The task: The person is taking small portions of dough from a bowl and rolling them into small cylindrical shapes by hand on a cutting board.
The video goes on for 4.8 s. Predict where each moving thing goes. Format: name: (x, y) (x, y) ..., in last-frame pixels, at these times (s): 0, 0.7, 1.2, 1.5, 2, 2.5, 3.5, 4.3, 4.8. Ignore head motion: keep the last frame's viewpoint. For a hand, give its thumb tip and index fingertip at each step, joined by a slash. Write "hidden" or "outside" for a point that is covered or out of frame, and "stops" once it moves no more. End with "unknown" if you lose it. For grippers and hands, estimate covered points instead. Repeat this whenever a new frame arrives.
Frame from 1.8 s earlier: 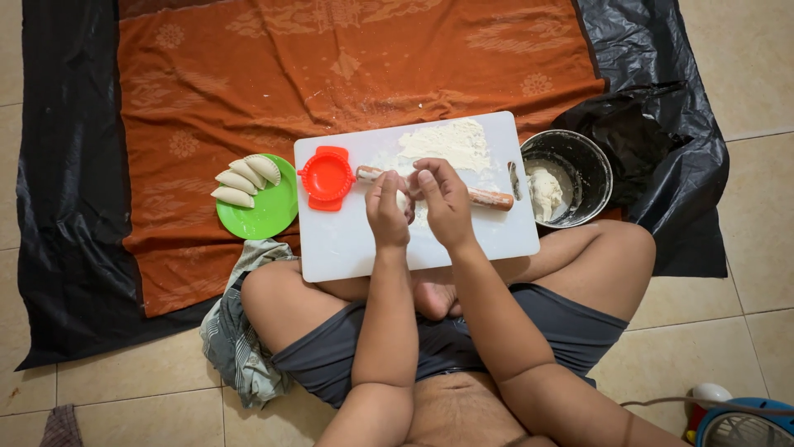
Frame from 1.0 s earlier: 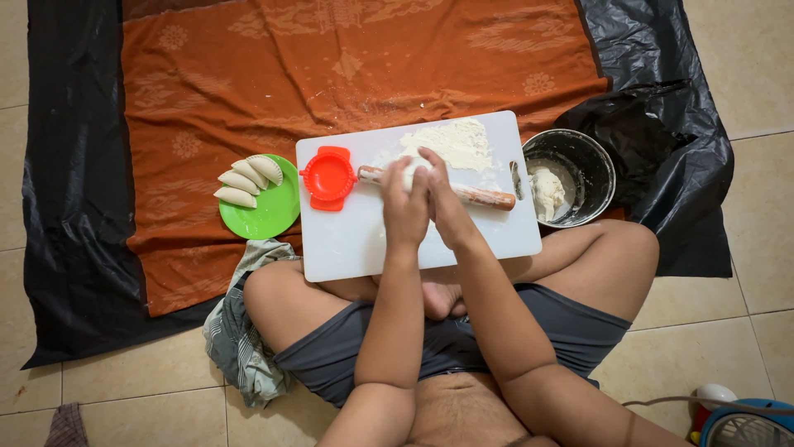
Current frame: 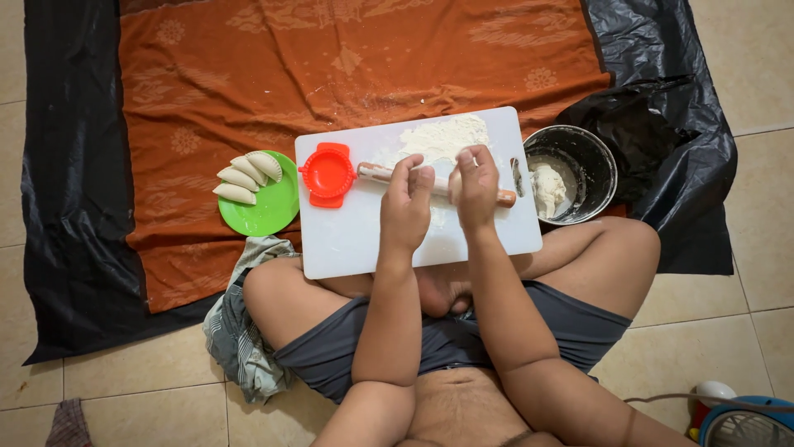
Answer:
small white dough ball: (408, 192) (405, 193) (447, 201) (440, 198) hidden hidden (401, 192) (404, 176) (407, 195)
left hand: (429, 166)/(424, 159) (394, 161)/(402, 182) (419, 171)/(423, 171) (431, 170)/(420, 160) (374, 166)/(379, 163) (412, 165)/(404, 160) (388, 160)/(403, 173) (395, 158)/(395, 146) (381, 162)/(403, 179)
right hand: (468, 153)/(458, 160) (426, 164)/(420, 153) (462, 165)/(452, 168) (478, 157)/(444, 169) (444, 159)/(409, 154) (439, 167)/(417, 171) (431, 169)/(411, 163) (423, 169)/(416, 139) (432, 167)/(414, 154)

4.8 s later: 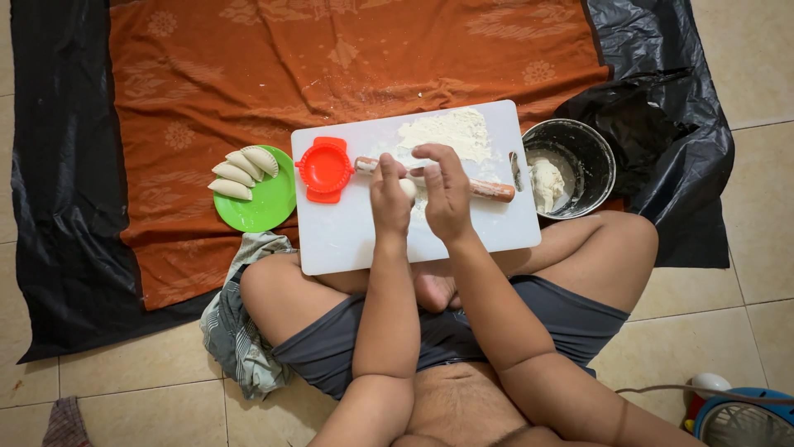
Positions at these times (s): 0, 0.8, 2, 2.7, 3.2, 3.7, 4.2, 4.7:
small white dough ball: (407, 190) (418, 155) (429, 173) (410, 163) (437, 172) (385, 195) (389, 181) (392, 167)
left hand: (381, 156)/(403, 174) (407, 154)/(406, 142) (417, 159)/(408, 148) (421, 157)/(411, 150) (428, 160)/(419, 148) (370, 168)/(396, 196) (416, 161)/(404, 155) (409, 159)/(389, 143)
right hand: (433, 162)/(415, 149) (428, 159)/(422, 142) (444, 148)/(442, 136) (423, 164)/(413, 155) (455, 144)/(446, 139) (416, 170)/(407, 161) (436, 157)/(439, 166) (426, 168)/(414, 127)

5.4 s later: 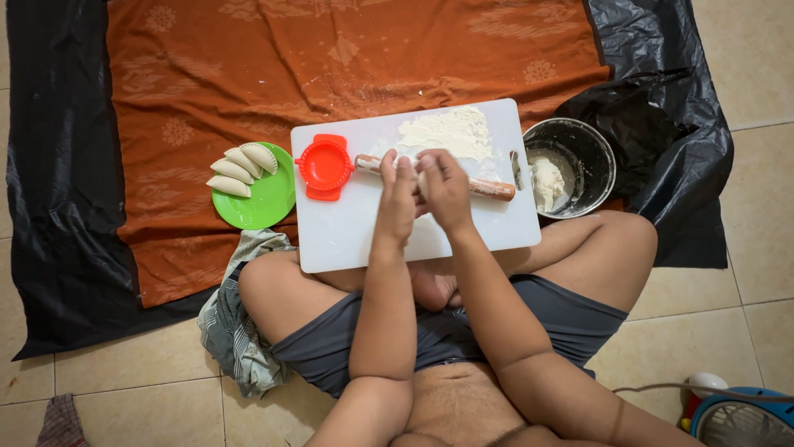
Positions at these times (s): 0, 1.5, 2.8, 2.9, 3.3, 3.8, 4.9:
small white dough ball: (422, 184) (447, 184) (433, 175) (431, 175) (393, 190) (441, 183) (425, 174)
left hand: (401, 156)/(396, 150) (410, 164)/(396, 159) (421, 168)/(411, 162) (426, 162)/(413, 155) (376, 161)/(393, 175) (437, 174)/(419, 166) (414, 162)/(411, 148)
right hand: (428, 159)/(416, 159) (459, 148)/(443, 160) (449, 149)/(440, 159) (446, 150)/(436, 143) (453, 147)/(426, 147) (447, 149)/(431, 159) (436, 154)/(421, 151)

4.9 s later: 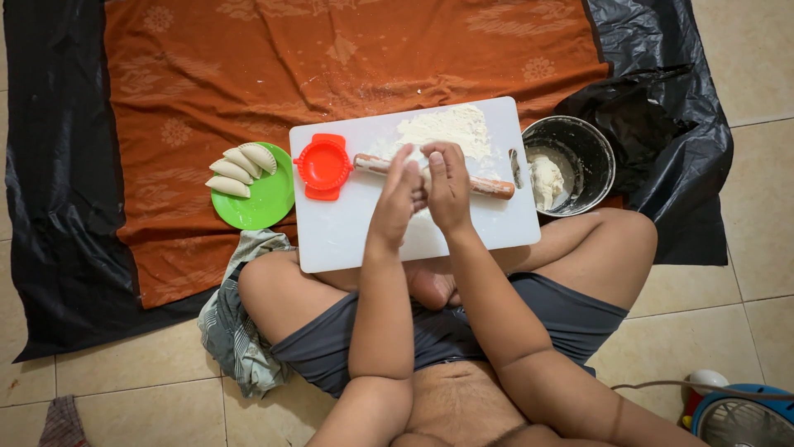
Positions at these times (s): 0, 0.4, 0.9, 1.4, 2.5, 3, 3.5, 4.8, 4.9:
small white dough ball: (424, 174) (441, 186) (386, 190) (439, 188) (438, 179) (423, 173) hidden (394, 191) (402, 183)
left hand: (414, 162)/(411, 148) (423, 160)/(412, 153) (370, 163)/(389, 181) (412, 168)/(399, 166) (415, 157)/(414, 156) (413, 154)/(408, 145) (380, 155)/(390, 179) (378, 163)/(399, 184) (381, 155)/(399, 162)
right hand: (435, 154)/(421, 151) (457, 146)/(442, 152) (434, 154)/(419, 152) (444, 153)/(434, 161) (437, 157)/(431, 156) (461, 141)/(438, 137) (422, 158)/(412, 153) stops

